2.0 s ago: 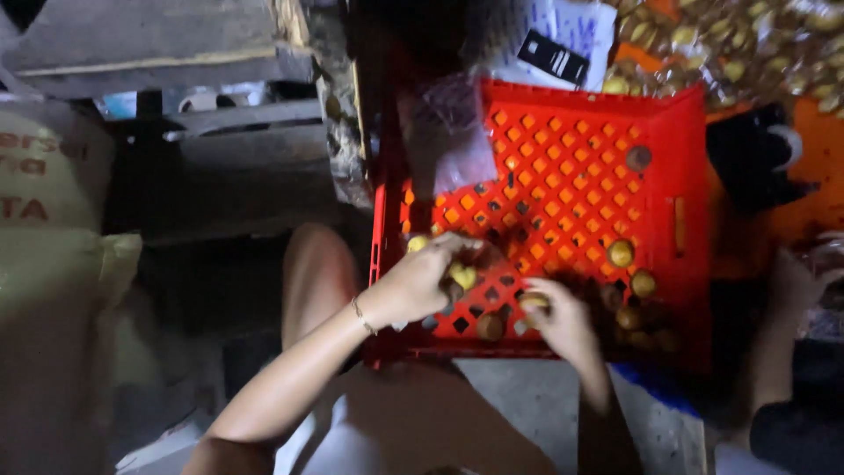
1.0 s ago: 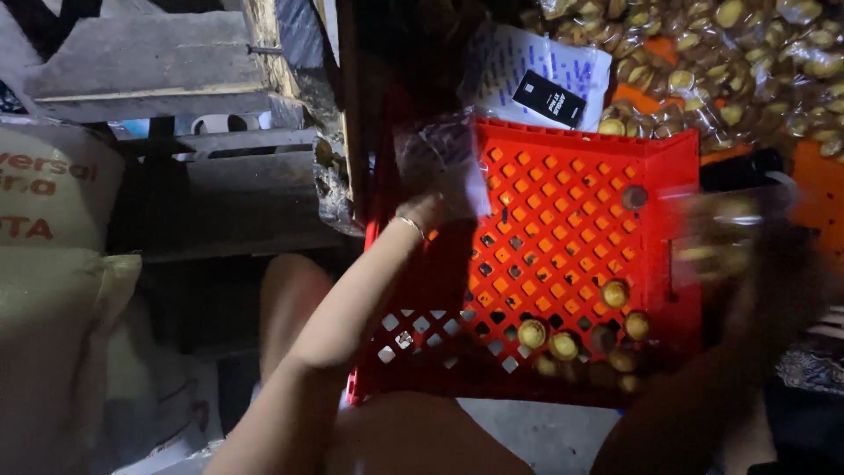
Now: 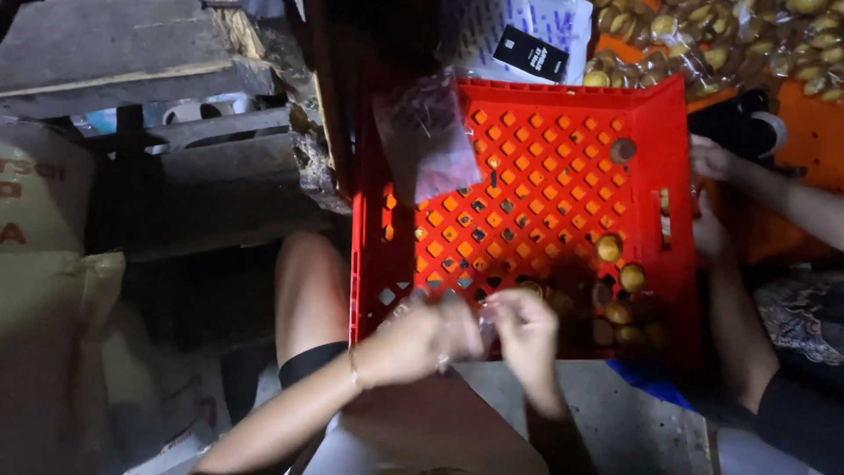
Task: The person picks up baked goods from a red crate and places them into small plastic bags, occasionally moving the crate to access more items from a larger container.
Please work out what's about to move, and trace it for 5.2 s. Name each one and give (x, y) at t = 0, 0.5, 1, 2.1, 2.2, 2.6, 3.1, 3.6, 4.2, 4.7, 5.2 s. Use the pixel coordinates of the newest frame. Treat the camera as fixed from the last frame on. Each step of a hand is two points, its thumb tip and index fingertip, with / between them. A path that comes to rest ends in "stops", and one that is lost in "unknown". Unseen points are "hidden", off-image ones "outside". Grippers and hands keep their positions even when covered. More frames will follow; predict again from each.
small clear plastic bag: (472, 330) (473, 292) (451, 245) (484, 279) (488, 287) (470, 294) (438, 277) (442, 279) (417, 275) (463, 266) (447, 293)
stack of round pastries: hidden (569, 300) (614, 260) (606, 274) (601, 277) (562, 303) (505, 249) (467, 238) (435, 255) (433, 271) (430, 291)
left hand: (470, 333)/(469, 329) (424, 294)/(421, 260) (417, 248)/(426, 241) (449, 324)/(439, 325) (456, 316)/(441, 324) (433, 308)/(452, 279) (414, 262)/(421, 249) (420, 256)/(435, 242) (425, 255)/(431, 247) (465, 279)/(461, 279) (435, 312)/(454, 296)
right hand: (494, 306)/(493, 303) (552, 307)/(566, 287) (585, 276)/(612, 253) (573, 292)/(635, 250) (570, 292)/(641, 253) (508, 304)/(577, 279) (465, 284)/(491, 235) (438, 263)/(448, 225) (411, 272)/(437, 236) (444, 269)/(441, 267) (450, 316)/(453, 299)

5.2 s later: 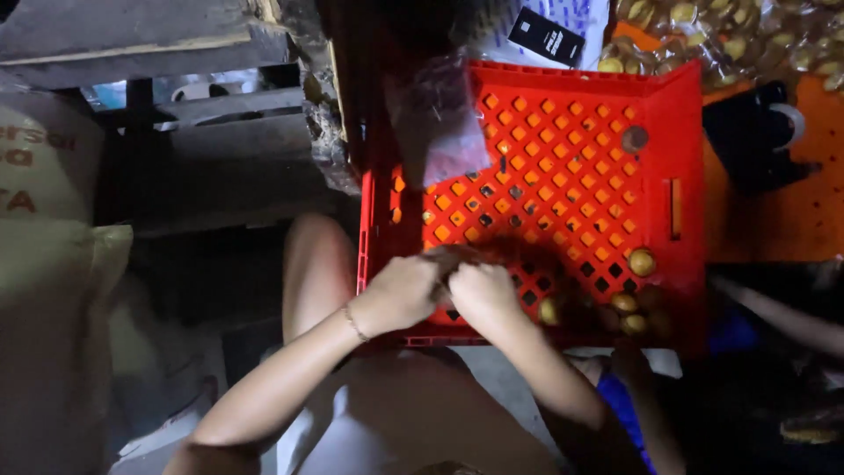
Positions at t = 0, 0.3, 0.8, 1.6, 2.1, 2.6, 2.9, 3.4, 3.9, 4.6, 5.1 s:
small clear plastic bag: (451, 270) (438, 283) (452, 271) (471, 272) (790, 149) hidden hidden hidden hidden hidden hidden
small clear plastic bag: hidden hidden hidden hidden hidden (448, 162) (428, 197) (439, 216) (498, 273) (426, 275) (422, 277)
small round pastry: (550, 311) (530, 291) (496, 254) hidden hidden hidden hidden hidden hidden hidden hidden
left hand: (440, 286)/(459, 271) (406, 275)/(439, 257) (432, 280)/(451, 254) (466, 271)/(498, 252) (412, 153)/(408, 149) (443, 164)/(429, 162) (417, 188)/(407, 186) (411, 211)/(412, 217) (477, 277)/(498, 282) (411, 250)/(411, 259) (404, 255)/(406, 257)
right hand: (453, 295)/(457, 278) (519, 293)/(514, 289) (504, 267)/(507, 249) (473, 285)/(473, 267) (769, 163)/(806, 148) (634, 188)/(624, 189) (494, 288)/(514, 278) (493, 306)/(519, 294) (491, 303)/(540, 277) (619, 265)/(662, 274) (554, 284)/(576, 249)

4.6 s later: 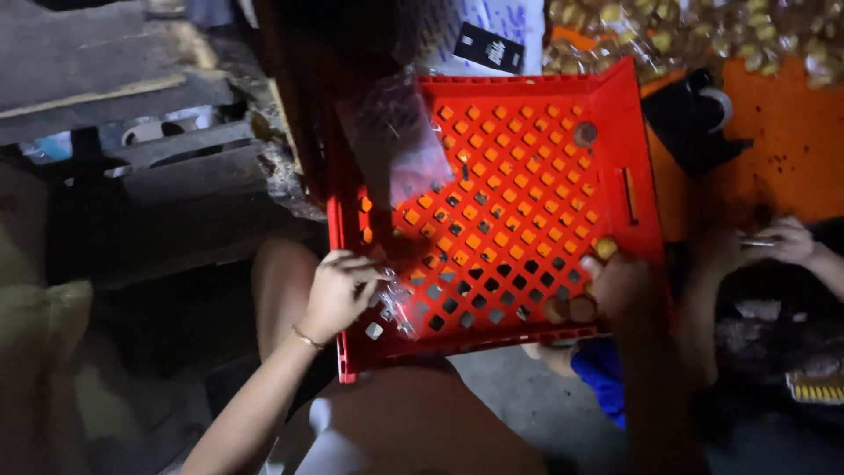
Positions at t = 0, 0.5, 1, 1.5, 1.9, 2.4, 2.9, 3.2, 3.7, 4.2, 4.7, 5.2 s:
small clear plastic bag: (400, 301) (397, 302) (371, 268) (346, 256) (340, 270) (420, 316) (451, 257) (438, 244) (444, 271) (471, 287) (468, 273) (484, 245)
stack of round pastries: hidden (540, 269) (559, 276) (410, 320) (373, 344) (607, 128) (532, 145) (482, 248) (436, 269) (459, 292) (462, 280) (476, 245)
small round pastry: hidden hidden hidden (560, 281) (560, 281) (560, 281) (560, 281) (560, 281) (560, 281) (515, 274) hidden hidden
small round pastry: hidden hidden hidden (582, 308) (582, 308) (582, 308) (582, 308) (582, 308) (582, 308) (561, 301) (537, 293) hidden
left hand: (382, 278)/(382, 287) (376, 283)/(379, 284) (336, 264)/(353, 257) (302, 263)/(314, 266) (291, 280)/(305, 280) (358, 309)/(394, 308) (421, 277)/(432, 265) (438, 242)/(435, 245) (472, 323)/(470, 317) (460, 307)/(476, 279) (473, 298)/(485, 265) (438, 212)/(452, 205)
right hand: (584, 261)/(625, 265) (526, 289)/(542, 253) (530, 286)/(551, 265) (401, 339)/(393, 315) (388, 350)/(354, 350) (588, 145)/(624, 111) (532, 158)/(535, 137) (462, 269)/(492, 228) (431, 297)/(431, 278) (510, 287)/(528, 266) (537, 304)/(537, 282) (511, 249)/(507, 235)

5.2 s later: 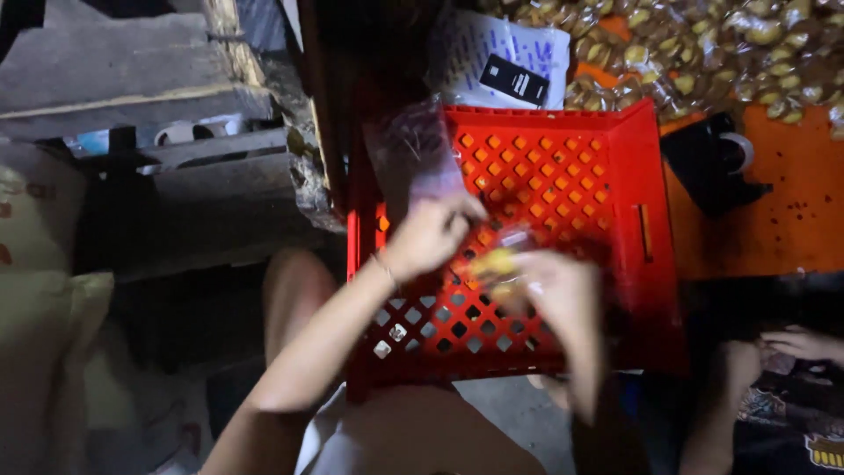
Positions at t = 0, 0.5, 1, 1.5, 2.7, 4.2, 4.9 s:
small clear plastic bag: hidden hidden (467, 282) (417, 319) (322, 325) outside outside
stack of round pastries: hidden (591, 341) (591, 341) hidden (521, 298) (400, 278) outside
left hand: (459, 231)/(473, 225) (428, 177)/(431, 161) (446, 290)/(459, 299) (401, 307)/(402, 308) (249, 330)/(290, 324) outside outside
right hand: (528, 274)/(525, 260) (683, 163)/(675, 165) (472, 312)/(502, 288) (522, 333)/(527, 317) (529, 308)/(536, 286) (410, 258)/(444, 227) outside/(37, 448)

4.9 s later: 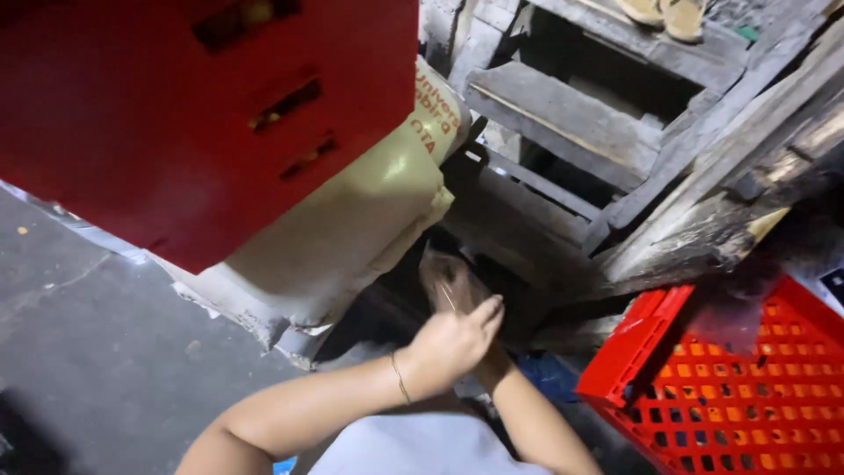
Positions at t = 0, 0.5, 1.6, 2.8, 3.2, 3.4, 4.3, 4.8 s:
small clear plastic bag: (451, 288) (492, 241) outside outside outside outside outside outside
stack of round pastries: (446, 277) hidden outside hidden hidden outside outside hidden
left hand: (476, 329)/(499, 307) (495, 218)/(523, 193) outside outside outside outside outside outside
right hand: (442, 302)/(456, 268) (481, 252)/(481, 221) outside outside outside outside outside outside

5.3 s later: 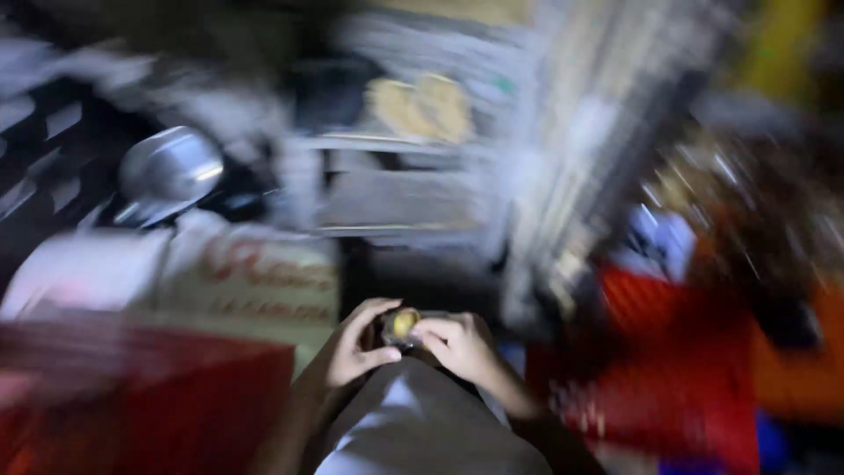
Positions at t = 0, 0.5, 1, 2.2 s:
red plastic crate: (646, 369) (646, 369) (646, 369) outside
stack of empty clear plastic bags: hidden outside outside (698, 424)
small clear plastic bag: (406, 327) outside outside hidden
left hand: (401, 349)/(401, 305) (504, 394)/(515, 385) (489, 421)/(496, 415) (517, 413)/(527, 411)
right hand: (424, 331)/(418, 328) outside outside (619, 325)/(614, 325)

